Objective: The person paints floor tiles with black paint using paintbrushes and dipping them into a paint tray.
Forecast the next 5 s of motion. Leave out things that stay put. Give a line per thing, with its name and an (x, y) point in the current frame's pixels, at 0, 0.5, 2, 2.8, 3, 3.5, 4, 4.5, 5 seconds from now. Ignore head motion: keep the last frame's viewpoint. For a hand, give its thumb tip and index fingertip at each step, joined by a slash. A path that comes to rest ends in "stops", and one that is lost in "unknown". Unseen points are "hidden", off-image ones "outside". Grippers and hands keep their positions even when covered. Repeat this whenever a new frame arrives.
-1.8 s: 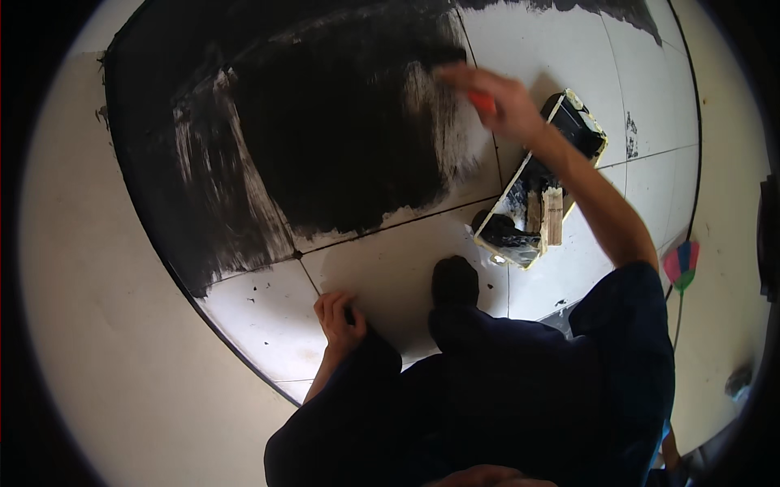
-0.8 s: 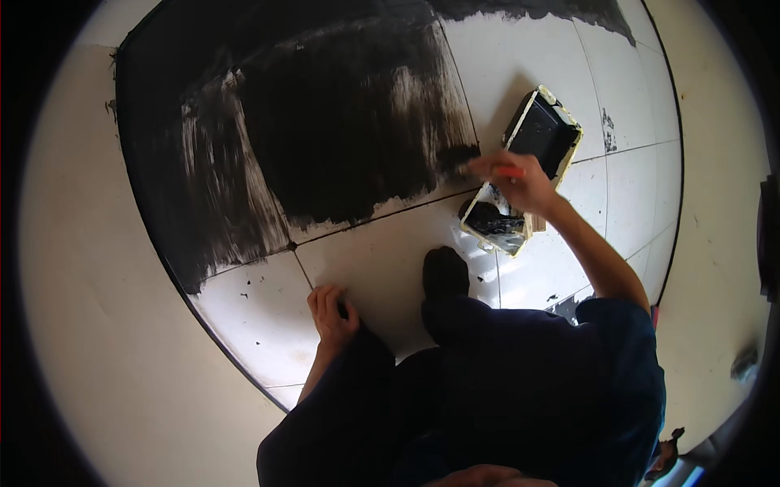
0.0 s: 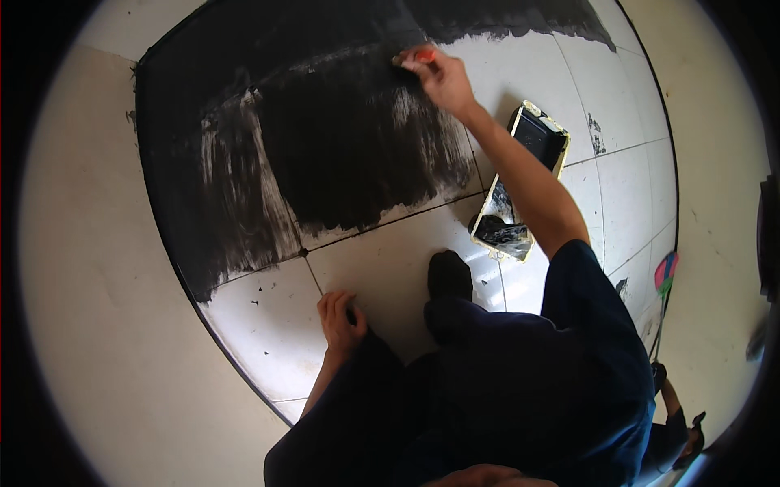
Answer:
paintbrush with orange-tipped handle: (411, 61) (470, 153) (583, 119) (400, 148) (408, 186) (354, 46) (410, 112) (433, 144) (398, 44)
right hand: (406, 71)/(406, 61) (482, 157)/(480, 147) (595, 133)/(584, 122) (408, 153)/(396, 146) (413, 178)/(400, 173) (360, 50)/(356, 45) (410, 119)/(406, 111) (451, 153)/(428, 143) (400, 42)/(396, 39)

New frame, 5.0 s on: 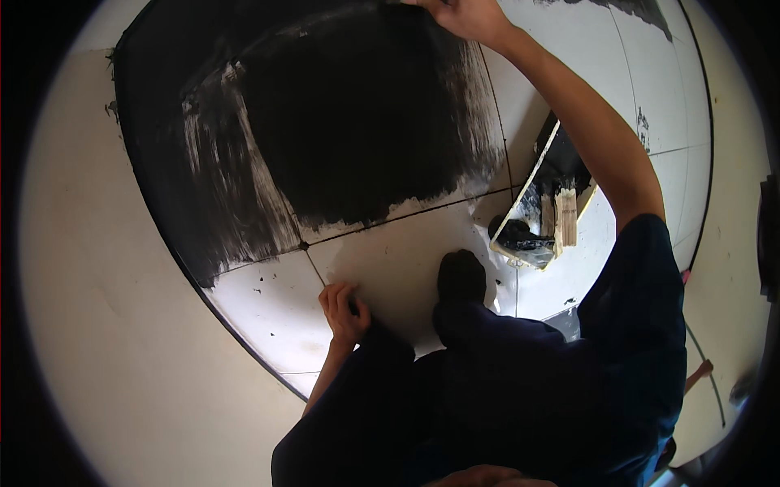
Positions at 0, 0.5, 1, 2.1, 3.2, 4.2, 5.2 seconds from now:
paintbrush with orange-tipped handle: (408, 2) (478, 200) (439, 4) (465, 23) (486, 78) (416, 216) (280, 173)
left hand: (355, 301)/(353, 286) (350, 298)/(344, 285) (351, 298)/(346, 285) (351, 299)/(346, 286) (353, 300)/(347, 286) (356, 298)/(349, 286) (375, 317)/(369, 308)
right hand: (411, 0)/outside (494, 194)/(478, 186) (444, 8)/(442, 7) (469, 32)/(458, 23) (493, 88)/(481, 77) (411, 226)/(425, 205) (296, 175)/(277, 176)

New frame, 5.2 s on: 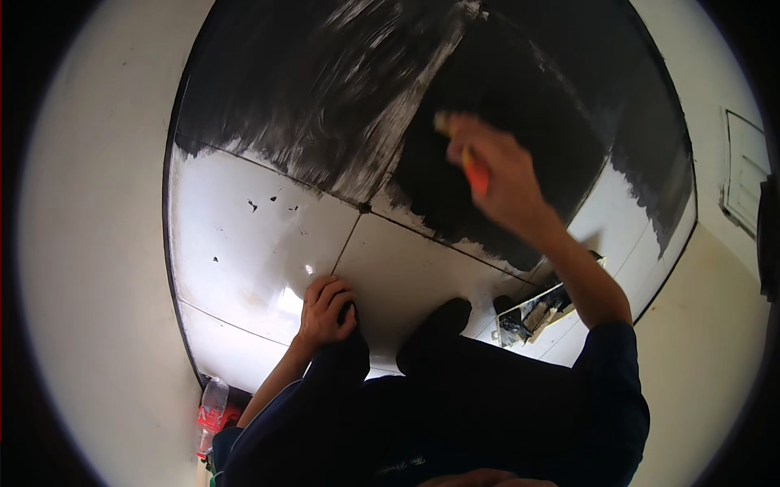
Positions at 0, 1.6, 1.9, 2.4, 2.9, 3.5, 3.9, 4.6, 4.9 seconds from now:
paintbrush with orange-tipped handle: (457, 144) (527, 16) (466, 149) (533, 85) (512, 72) (469, 65) (470, 101) (559, 106) (579, 104)
right hand: (463, 159)/(460, 146) (531, 22)/(533, 18) (474, 146)/(476, 141) (541, 88)/(541, 79) (517, 85)/(514, 68) (485, 69)/(475, 56) (486, 112)/(479, 96) (559, 123)/(558, 103) (569, 122)/(571, 104)

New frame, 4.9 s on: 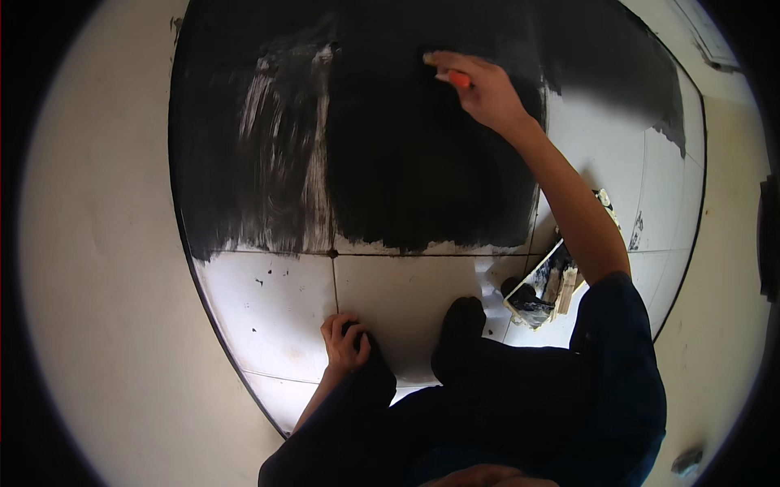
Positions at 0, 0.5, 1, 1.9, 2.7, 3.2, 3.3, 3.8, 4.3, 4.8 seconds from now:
paintbrush with orange-tipped handle: (444, 69) (459, 122) (463, 81) (496, 118) (548, 86) (548, 98) (549, 85) (585, 185) (616, 296) (628, 339)
left hand: (363, 338)/(364, 330) (359, 339)/(360, 331) (361, 339)/(362, 331) (356, 337)/(358, 329) (359, 330)/(362, 323) (355, 326)/(356, 319) (357, 327)/(358, 320) (383, 316)/(387, 306) (484, 297)/(486, 267) (499, 281)/(497, 258)
right hand: (450, 90)/(432, 76) (478, 123)/(462, 111) (470, 101)/(455, 82) (508, 121)/(496, 104) (549, 100)/(539, 82) (549, 102)/(547, 93) (541, 90)/(539, 80) (596, 182)/(589, 174) (642, 306)/(629, 293) (653, 351)/(644, 342)

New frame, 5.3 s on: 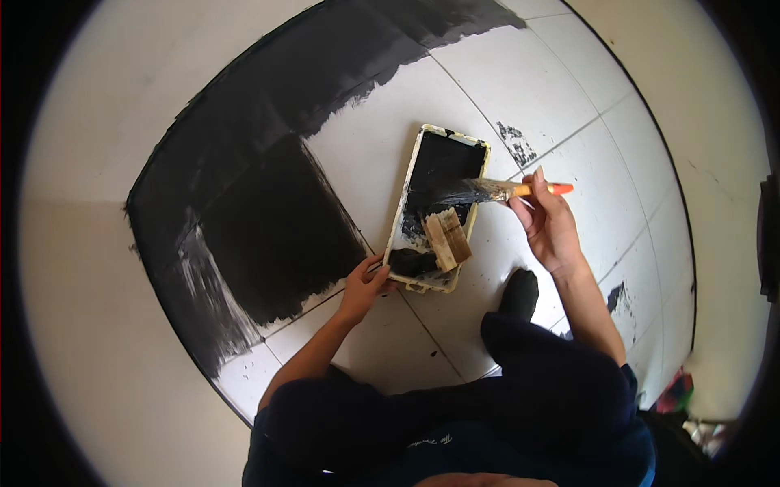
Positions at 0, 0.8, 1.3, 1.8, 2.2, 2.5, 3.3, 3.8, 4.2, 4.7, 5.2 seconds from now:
paintbrush with orange-tipped handle: (500, 190) (544, 160) (575, 94) (530, 90) (522, 95) (522, 91) (531, 82) (536, 64) (535, 76) (518, 87) (529, 77)
rectangular paint tray with wood scrap: (438, 208) (458, 169) (491, 124) (481, 116) (488, 113) (503, 109) stops
left hand: (388, 267)/(387, 254) (379, 213)/(381, 221) (416, 121)/(417, 134) (431, 106)/(429, 116) (429, 107)/(426, 119) (405, 112)/(409, 133) (489, 213)/(465, 216) (529, 242)/(508, 247) (530, 288)/(520, 295) (558, 273)/(553, 281) (571, 271)/(567, 278)
right hand: (543, 173)/(523, 184) (563, 154)/(556, 166) (588, 80)/(587, 95) (531, 84)/(539, 90) (522, 93)/(528, 97) (525, 93)/(528, 93) (526, 79)/(523, 81) (536, 62)/(533, 56) (534, 79)/(532, 70) (517, 89)/(515, 79) (529, 77)/(527, 73)

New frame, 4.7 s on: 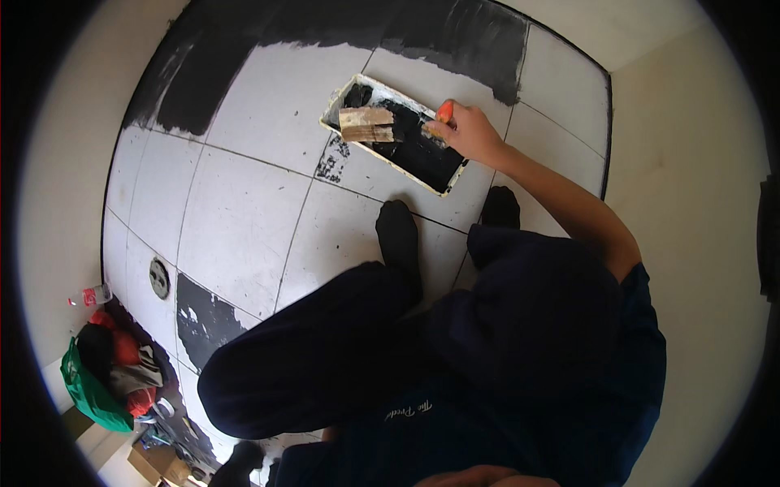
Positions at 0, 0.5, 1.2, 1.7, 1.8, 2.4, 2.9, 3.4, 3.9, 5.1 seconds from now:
paintbrush with orange-tipped handle: (438, 127) (458, 124) (471, 151) (471, 155) (475, 153) (505, 152) (472, 144) (466, 138) (490, 140) (600, 55)
left hand: (304, 332)/(295, 330) (320, 349)/(311, 347) (331, 360)/(319, 358) (364, 265)/(348, 257) (374, 246)/(358, 234) (381, 220)/(372, 211) (405, 209)/(400, 194) (422, 204)/(415, 188) (430, 202)/(425, 190) (406, 229)/(400, 219)
right hand: (431, 125)/(447, 118) (453, 121)/(465, 120) (488, 137)/(482, 140) (495, 147)/(486, 148) (498, 146)/(489, 146) (518, 143)/(507, 140) (478, 149)/(478, 137) (466, 146)/(467, 130) (501, 130)/(496, 131) (622, 68)/(617, 68)

